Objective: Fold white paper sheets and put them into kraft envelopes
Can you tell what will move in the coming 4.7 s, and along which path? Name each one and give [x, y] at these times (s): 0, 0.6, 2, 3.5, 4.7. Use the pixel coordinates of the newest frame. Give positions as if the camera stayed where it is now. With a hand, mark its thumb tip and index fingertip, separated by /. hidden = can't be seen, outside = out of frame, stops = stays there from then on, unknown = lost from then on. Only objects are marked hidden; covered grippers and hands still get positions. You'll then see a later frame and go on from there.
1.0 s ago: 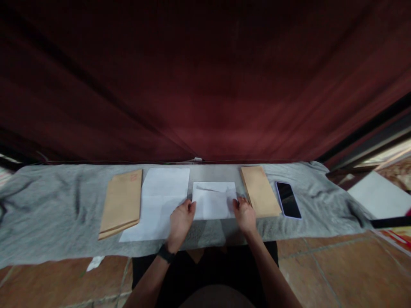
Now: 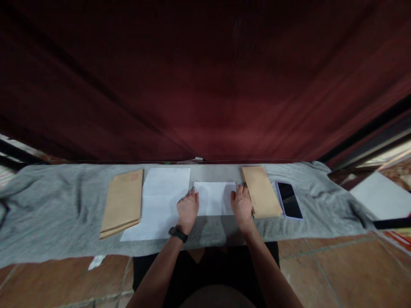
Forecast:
left hand: [195, 195]/[192, 194] [201, 194]/[199, 190] [205, 196]/[199, 185] [208, 200]/[204, 188] [208, 197]/[203, 185]
right hand: [236, 192]/[239, 188] [216, 201]/[218, 189] [225, 197]/[230, 186] [221, 199]/[225, 187] [224, 196]/[228, 186]

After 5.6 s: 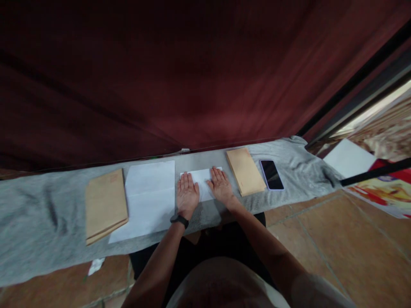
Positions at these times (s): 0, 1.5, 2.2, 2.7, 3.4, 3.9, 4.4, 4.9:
left hand: [196, 185]/[190, 174] [200, 192]/[195, 181] [189, 191]/[184, 183] [185, 184]/[187, 177] [189, 197]/[184, 182] [207, 193]/[206, 181] [198, 188]/[194, 178] [194, 192]/[190, 179]
right hand: [208, 182]/[211, 170] [217, 196]/[220, 182] [217, 196]/[220, 182] [219, 184]/[215, 172] unknown

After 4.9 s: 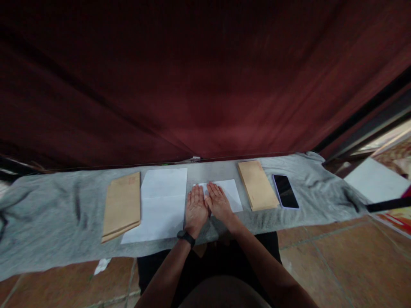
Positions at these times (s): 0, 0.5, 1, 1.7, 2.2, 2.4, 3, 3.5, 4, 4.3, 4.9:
right hand: [207, 197]/[207, 186] [220, 195]/[224, 183] [226, 198]/[232, 186] [226, 198]/[232, 186] [212, 201]/[214, 188] [214, 199]/[216, 187] [225, 196]/[232, 184] [227, 219]/[239, 204] [220, 218]/[221, 203] stops

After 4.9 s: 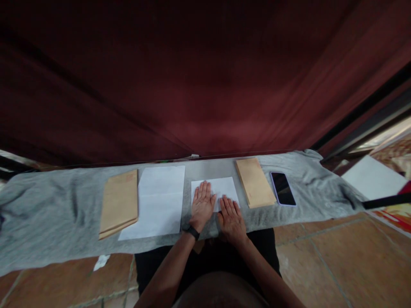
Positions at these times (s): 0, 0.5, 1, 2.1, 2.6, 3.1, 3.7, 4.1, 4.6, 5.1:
left hand: [214, 197]/[209, 185] [209, 197]/[209, 184] [210, 196]/[209, 184] [200, 204]/[193, 191] [219, 220]/[212, 203] [209, 222]/[206, 206] [215, 217]/[212, 202] [221, 209]/[218, 195] [218, 197]/[213, 184] [206, 202]/[200, 190]
right hand: [219, 215]/[220, 200] [213, 200]/[213, 190] [214, 191]/[214, 181] [226, 201]/[234, 188] [226, 202]/[234, 189] [215, 216]/[214, 202] [225, 217]/[228, 202] [225, 217]/[228, 202] [225, 217]/[228, 202] [230, 203]/[234, 191]

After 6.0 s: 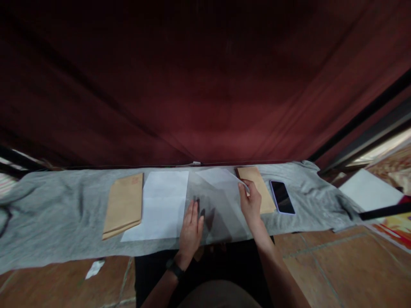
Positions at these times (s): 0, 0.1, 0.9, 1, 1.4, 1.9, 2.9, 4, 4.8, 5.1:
folded white paper sheet: [220, 178] [217, 181] [211, 212] [212, 213] [213, 209] [211, 205] [212, 203] stops
left hand: [201, 218]/[197, 202] [198, 217]/[195, 202] [218, 208]/[220, 197] [212, 205]/[212, 193] [198, 224]/[205, 217] [198, 216]/[199, 219] [199, 201]/[196, 204] [199, 201]/[197, 200] [210, 207]/[204, 194] [207, 209]/[204, 195]
right hand: [240, 185]/[237, 183] [233, 193]/[227, 189] [225, 239]/[215, 228] [225, 239]/[217, 228] [228, 232]/[221, 227] [228, 214]/[226, 210] [227, 201]/[228, 204] [212, 209]/[215, 195] [226, 203]/[227, 191] [211, 209]/[210, 197]

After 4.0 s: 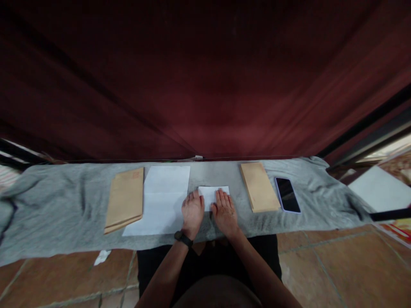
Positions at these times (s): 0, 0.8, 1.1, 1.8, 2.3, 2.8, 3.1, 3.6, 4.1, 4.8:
left hand: [201, 197]/[199, 196] [212, 203]/[206, 191] [209, 205]/[206, 191] [211, 203]/[205, 190] [225, 209]/[223, 195] [209, 205]/[205, 192] [205, 207]/[205, 193] [210, 206]/[206, 192] [221, 210]/[223, 197] [212, 201]/[209, 189]
right hand: [215, 206]/[217, 192] [229, 200]/[230, 188] [213, 206]/[212, 193] [224, 200]/[225, 188] [228, 200]/[228, 189] [226, 199]/[228, 187] [209, 208]/[209, 195] [222, 199]/[222, 188] [225, 197]/[224, 186] [225, 196]/[224, 186]

